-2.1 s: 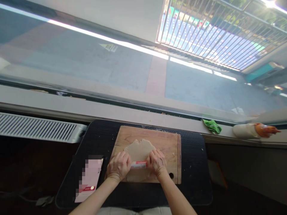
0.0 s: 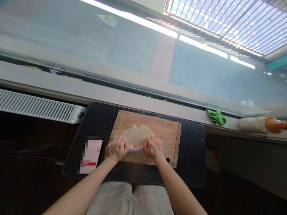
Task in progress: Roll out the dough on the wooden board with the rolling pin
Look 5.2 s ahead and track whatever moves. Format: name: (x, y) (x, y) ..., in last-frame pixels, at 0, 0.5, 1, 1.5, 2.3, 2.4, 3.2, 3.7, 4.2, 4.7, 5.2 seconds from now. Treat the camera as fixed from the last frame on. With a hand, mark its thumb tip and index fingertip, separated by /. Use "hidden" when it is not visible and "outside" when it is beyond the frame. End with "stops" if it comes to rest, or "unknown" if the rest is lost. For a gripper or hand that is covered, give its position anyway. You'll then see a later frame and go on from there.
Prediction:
left hand: (126, 140)/(125, 144) (126, 141)/(125, 145) (126, 141)/(125, 144) (126, 138)/(125, 141) (126, 138)/(125, 141) (126, 138)/(125, 141) (127, 139)/(125, 141) (127, 139)/(125, 142) (127, 139)/(125, 142) (127, 142)/(128, 136) (124, 132)/(124, 126)
right hand: (147, 141)/(148, 143) (147, 141)/(148, 143) (147, 141)/(148, 143) (147, 137)/(148, 138) (147, 138)/(148, 139) (147, 138)/(148, 139) (148, 138)/(149, 140) (147, 138)/(148, 139) (147, 138)/(148, 139) (147, 134)/(148, 136) (142, 137)/(142, 131)

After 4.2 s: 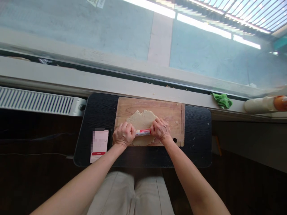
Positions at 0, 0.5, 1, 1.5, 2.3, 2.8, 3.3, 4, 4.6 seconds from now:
left hand: (132, 127)/(131, 131) (133, 130)/(133, 125) (129, 121)/(128, 114) (135, 120)/(131, 110) (137, 129)/(135, 119) (135, 121)/(131, 110) (136, 126)/(134, 115) stops
right hand: (153, 125)/(154, 127) (152, 122)/(153, 123) (148, 124)/(147, 119) (147, 122)/(146, 116) (149, 124)/(149, 117) (147, 118)/(147, 110) (147, 123)/(147, 115) stops

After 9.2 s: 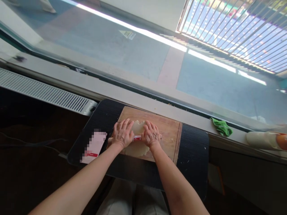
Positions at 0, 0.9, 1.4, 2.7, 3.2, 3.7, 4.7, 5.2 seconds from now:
left hand: (132, 132)/(133, 122) (135, 138)/(139, 129) (138, 132)/(140, 123) (139, 128)/(141, 118) (138, 129)/(141, 120) (138, 130)/(140, 121) (137, 132)/(140, 123) (137, 132)/(140, 123)
right hand: (143, 132)/(143, 127) (147, 140)/(150, 133) (149, 136)/(152, 128) (149, 131)/(150, 125) (148, 133)/(150, 125) (148, 133)/(149, 126) stops

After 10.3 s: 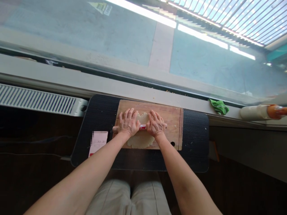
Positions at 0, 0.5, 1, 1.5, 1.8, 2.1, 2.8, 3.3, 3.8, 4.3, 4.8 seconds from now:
left hand: (138, 121)/(138, 112) (136, 116)/(137, 114) (136, 112)/(136, 112) (136, 121)/(135, 113) (136, 121)/(136, 113) (135, 118)/(135, 109) (136, 121)/(136, 112) (136, 120)/(137, 111) stops
right hand: (149, 122)/(148, 114) (150, 117)/(150, 113) (150, 115)/(149, 111) (150, 116)/(150, 111) (150, 120)/(149, 113) (149, 116)/(148, 109) stops

